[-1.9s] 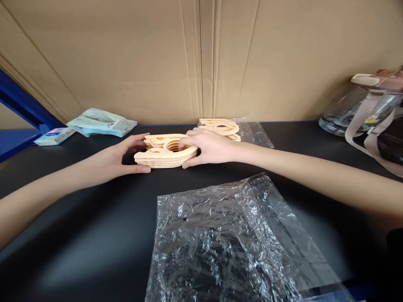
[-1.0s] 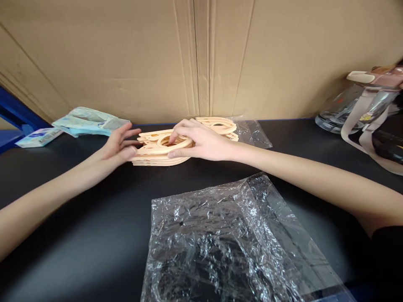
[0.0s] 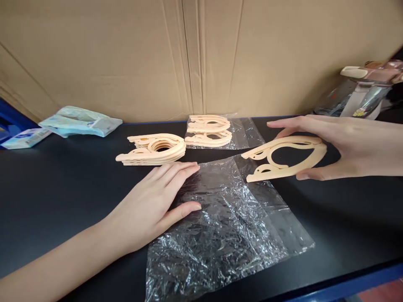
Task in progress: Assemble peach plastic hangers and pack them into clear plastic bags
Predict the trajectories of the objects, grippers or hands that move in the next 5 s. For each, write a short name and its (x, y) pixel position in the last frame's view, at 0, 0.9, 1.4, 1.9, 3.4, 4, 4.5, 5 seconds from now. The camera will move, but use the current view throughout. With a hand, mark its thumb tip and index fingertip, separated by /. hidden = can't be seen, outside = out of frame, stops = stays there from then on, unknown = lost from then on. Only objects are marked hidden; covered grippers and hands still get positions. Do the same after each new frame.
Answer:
peach folding hanger: (285, 157) (258, 172) (236, 177) (222, 180) (196, 184) (192, 186) (187, 186) (198, 185)
peach folding hanger: (152, 147) (152, 147) (152, 147) (152, 147) (152, 147) (152, 147) (153, 147) (161, 143)
left hand: (201, 204)/(201, 170) (200, 207)/(203, 171) (201, 207)/(202, 168) (202, 206)/(199, 165) (187, 196)/(194, 154) (148, 153)/(138, 124) (149, 154)/(143, 128) (162, 151)/(145, 114)
right hand: (293, 170)/(266, 126) (273, 188)/(248, 149) (254, 191)/(237, 155) (242, 191)/(230, 155) (246, 175)/(229, 163) (245, 179)/(226, 167) (245, 181)/(222, 173) (255, 162)/(238, 158)

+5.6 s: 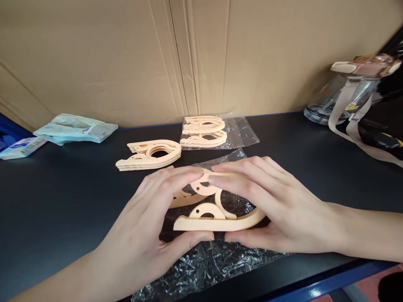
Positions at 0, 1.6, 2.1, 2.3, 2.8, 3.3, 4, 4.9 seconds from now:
peach folding hanger: (220, 206) (252, 208) (222, 226) (213, 229) (206, 236) (202, 237) stops
clear plastic bag: (211, 239) (210, 228) stops
left hand: (212, 228)/(205, 173) (184, 194)/(199, 175) (185, 195)/(199, 174) (184, 195)/(199, 175) (185, 195)/(199, 175) (185, 195)/(199, 175) (151, 162)/(164, 152) (158, 171)/(149, 139)
right hand: (225, 233)/(206, 183) (280, 220)/(243, 179) (254, 237)/(221, 193) (251, 231)/(217, 191) (272, 247)/(222, 199) (274, 250)/(221, 196) (247, 185)/(228, 166) (245, 175)/(232, 160)

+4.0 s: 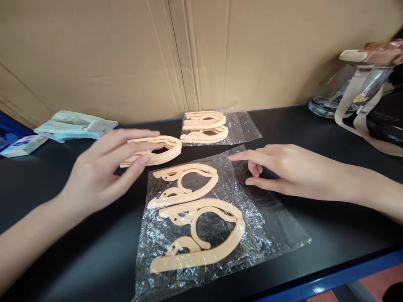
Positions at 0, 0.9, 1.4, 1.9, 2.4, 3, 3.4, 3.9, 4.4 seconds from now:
peach folding hanger: (153, 149) (151, 150) (152, 147) (166, 157) (217, 221) (267, 147) (261, 168) (251, 166) (241, 173)
left hand: (149, 158)/(163, 147) (157, 167)/(148, 135) (158, 164)/(146, 130) (173, 176)/(160, 134) (218, 241)/(225, 177) (180, 184)/(189, 165) (183, 188)/(192, 166) stops
right hand: (248, 181)/(229, 161) (247, 170)/(233, 156) (250, 172)/(240, 145) (248, 164)/(237, 142) (238, 249)/(217, 199) (271, 161)/(252, 134) (269, 180)/(245, 157) (263, 178)/(237, 152) (249, 188)/(226, 161)

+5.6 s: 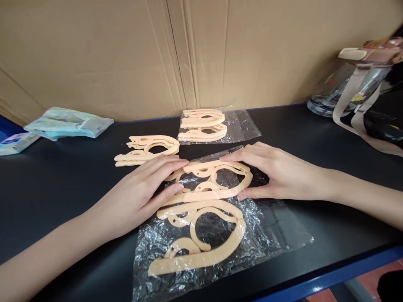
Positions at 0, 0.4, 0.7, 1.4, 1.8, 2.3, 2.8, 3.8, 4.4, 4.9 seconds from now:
peach folding hanger: (217, 180) (212, 180) (208, 180) (199, 182) (203, 183) (201, 184) (200, 184) (199, 183) (200, 183) (195, 182)
left hand: (183, 188)/(189, 165) (186, 196)/(190, 165) (187, 198)/(192, 165) (188, 204)/(191, 164) (195, 198)/(195, 162) (194, 201)/(196, 165) (195, 200)/(197, 165) (194, 200)/(197, 166) (194, 200)/(197, 166) (187, 194)/(192, 160)
right hand: (238, 199)/(220, 162) (238, 196)/(221, 162) (235, 198)/(222, 160) (232, 193)/(219, 166) (239, 187)/(224, 170) (236, 189)/(224, 172) (234, 188)/(223, 170) (234, 187)/(225, 175) (234, 187)/(225, 175) (241, 173)/(226, 169)

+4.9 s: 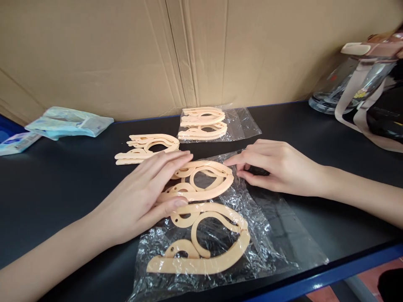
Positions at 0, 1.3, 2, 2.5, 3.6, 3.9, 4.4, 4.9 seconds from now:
peach folding hanger: (148, 147) hidden (150, 148) (149, 148) (252, 161) (290, 157) (278, 190) (274, 201)
clear plastic bag: (217, 228) (217, 228) (217, 228) (217, 228) (217, 228) (220, 224) (221, 220) (220, 219)
right hand: (241, 171)/(226, 166) (246, 159)/(234, 154) (248, 162)/(236, 157) (247, 161)/(235, 156) (257, 178)/(235, 146) (294, 163)/(263, 142) (296, 196)/(251, 178) (298, 208)/(246, 175)

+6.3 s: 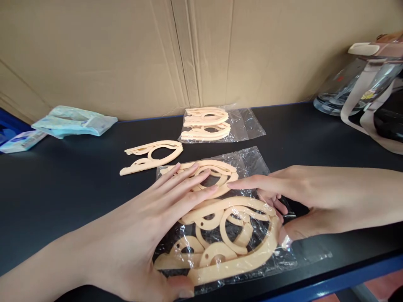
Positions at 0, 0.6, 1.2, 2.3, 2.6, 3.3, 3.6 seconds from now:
peach folding hanger: (237, 232) (226, 241) (222, 239) (206, 235) (204, 234) stops
left hand: (182, 278)/(227, 185) (179, 300)/(228, 189) (182, 277)/(228, 200) (186, 268)/(222, 193) (189, 268)/(222, 193) (166, 184)/(173, 166) (164, 180)/(165, 180)

